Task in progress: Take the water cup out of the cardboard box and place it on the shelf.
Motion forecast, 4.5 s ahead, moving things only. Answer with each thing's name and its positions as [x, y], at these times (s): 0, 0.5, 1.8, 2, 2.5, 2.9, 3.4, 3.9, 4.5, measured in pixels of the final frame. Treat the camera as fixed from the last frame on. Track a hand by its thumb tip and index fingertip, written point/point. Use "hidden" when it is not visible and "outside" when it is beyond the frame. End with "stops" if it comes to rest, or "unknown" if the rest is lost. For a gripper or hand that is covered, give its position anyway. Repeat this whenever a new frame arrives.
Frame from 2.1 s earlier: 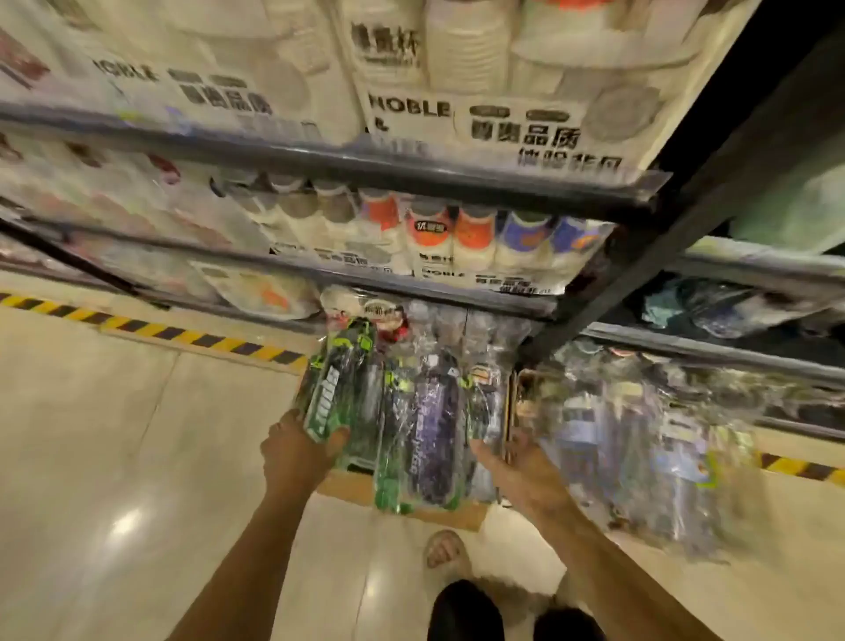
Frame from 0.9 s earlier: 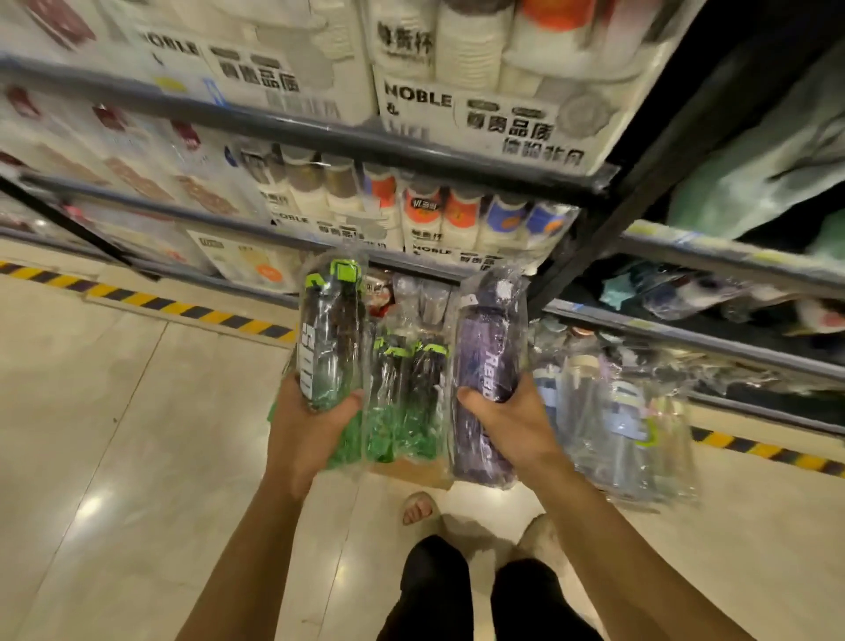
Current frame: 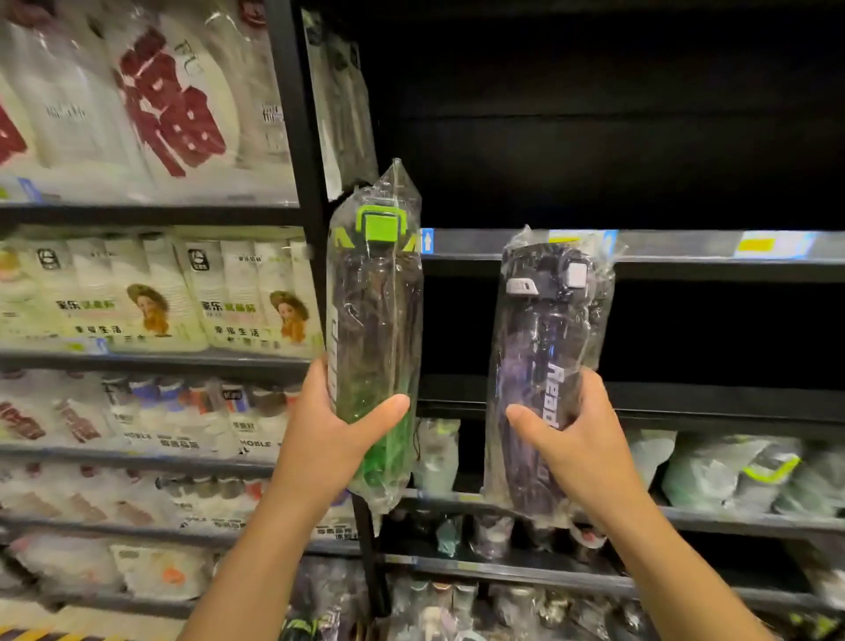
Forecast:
green and black sport bottle in plastic wrap: [376, 346] [391, 137] [429, 142] stops
dark purple bottle in plastic wrap: [544, 381] [558, 182] [492, 139] stops
left hand: [404, 396]/[358, 342] [424, 187]/[384, 156] [450, 166]/[412, 147] [446, 170]/[410, 151] [446, 159]/[411, 147] [447, 174]/[424, 158] [435, 282]/[408, 261] [292, 500]/[269, 468] [143, 638]/[133, 629]
right hand: [510, 407]/[539, 380] [524, 216]/[551, 187] [476, 159]/[500, 143] [473, 162]/[497, 145] [481, 158]/[513, 142] [514, 178]/[546, 164] [507, 288]/[538, 255] [392, 492]/[423, 449] [223, 619]/[269, 590]

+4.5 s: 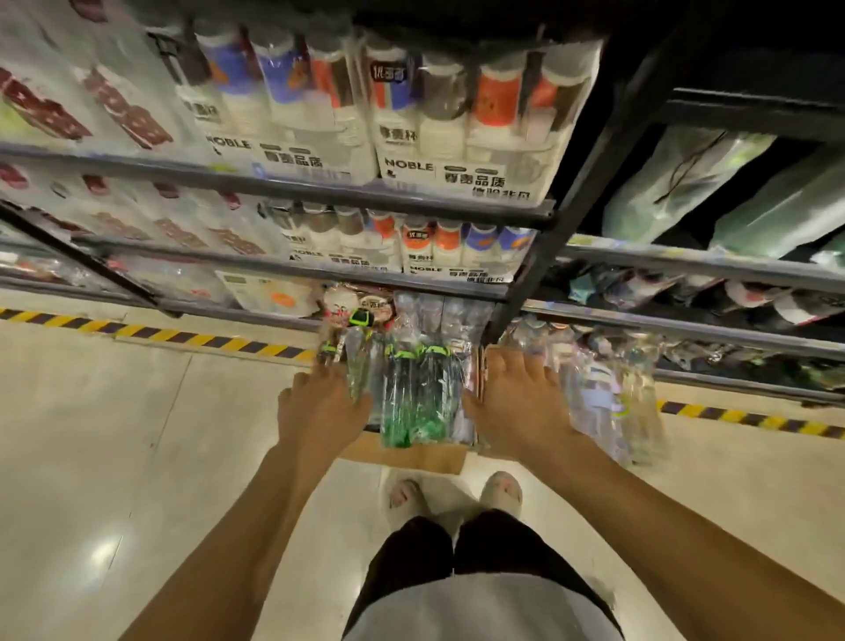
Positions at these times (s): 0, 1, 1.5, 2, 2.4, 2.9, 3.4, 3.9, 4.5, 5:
green and black sport bottle in long plastic wrap: [400, 390] [397, 392] [396, 396] [392, 366] [481, 264] outside hidden hidden hidden outside
green and black sport bottle in plastic wrap: [434, 390] [430, 394] [427, 400] [457, 378] [628, 298] outside hidden hidden hidden outside
left hand: [367, 390]/[343, 379] [403, 404]/[379, 415] [406, 413]/[402, 422] [405, 394]/[379, 393] [502, 331]/[467, 297] outside unknown
right hand: [462, 384]/[491, 355] [414, 396]/[450, 392] [416, 409]/[425, 409] [444, 392]/[463, 384] [604, 334]/[630, 302] outside unknown

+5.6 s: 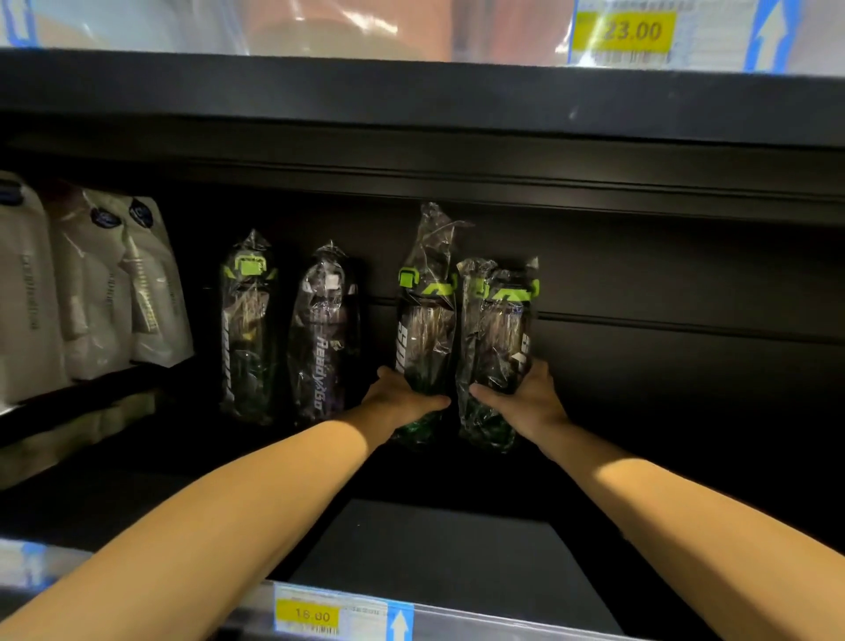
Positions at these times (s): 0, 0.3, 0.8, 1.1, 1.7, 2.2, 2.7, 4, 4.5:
left hand: [450, 396]/[382, 369] [440, 397]/[386, 365] [300, 537]/[287, 464] outside unknown
right hand: [470, 388]/[520, 362] [483, 388]/[535, 359] [404, 536]/[490, 475] outside unknown

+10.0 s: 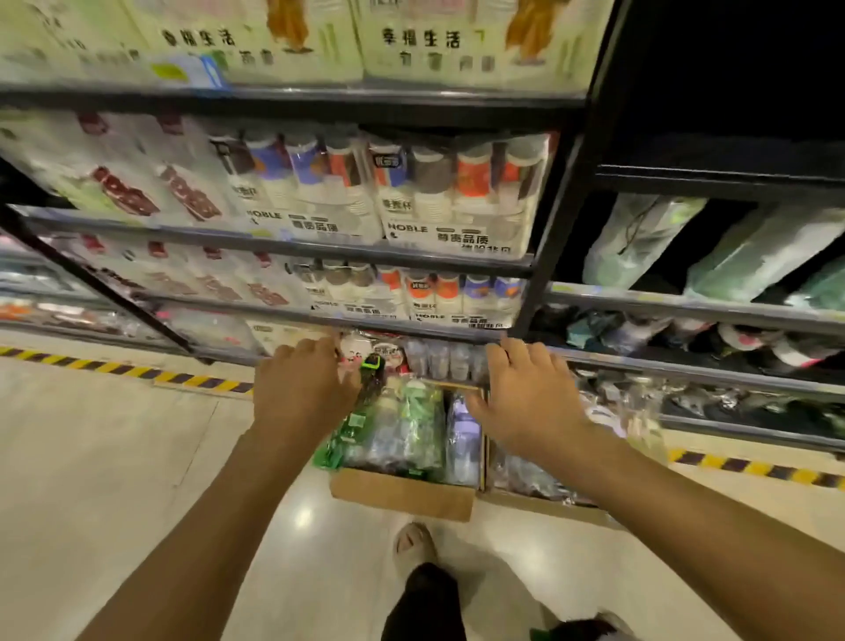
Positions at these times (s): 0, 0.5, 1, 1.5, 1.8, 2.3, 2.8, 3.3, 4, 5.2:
tall smoky green bottle with lime handle: [362, 397] [362, 397] [361, 395] [356, 409] [352, 397] [427, 267] outside hidden hidden outside
clear bottle with pale green and white lid: [421, 423] [421, 423] [411, 421] [414, 430] [434, 405] [587, 314] outside hidden hidden outside
left hand: [358, 369]/[331, 350] [353, 411]/[338, 401] [372, 424]/[338, 406] [369, 433]/[346, 415] [365, 433]/[347, 410] [448, 353]/[402, 280] outside unknown
right hand: [464, 384]/[492, 351] [395, 415]/[419, 402] [383, 429]/[424, 423] [397, 443]/[421, 435] [417, 427]/[439, 414] [545, 356]/[585, 319] outside unknown

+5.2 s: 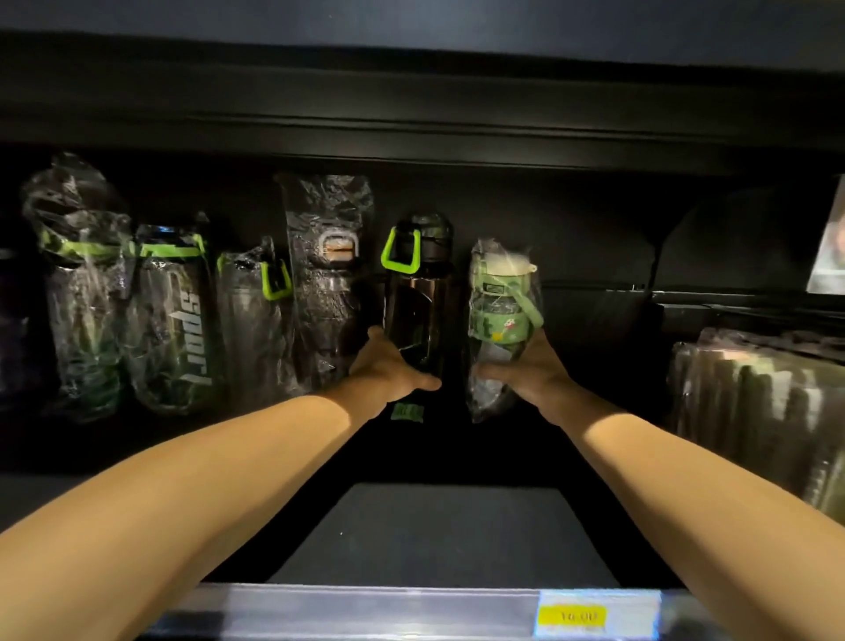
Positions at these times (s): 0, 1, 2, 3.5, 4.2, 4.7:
clear bottle with pale green and white lid: [500, 330] [472, 344] [472, 344] hidden hidden hidden
left hand: [440, 382]/[389, 342] [366, 418]/[360, 370] unknown
right hand: [471, 374]/[503, 333] [453, 416]/[505, 408] unknown

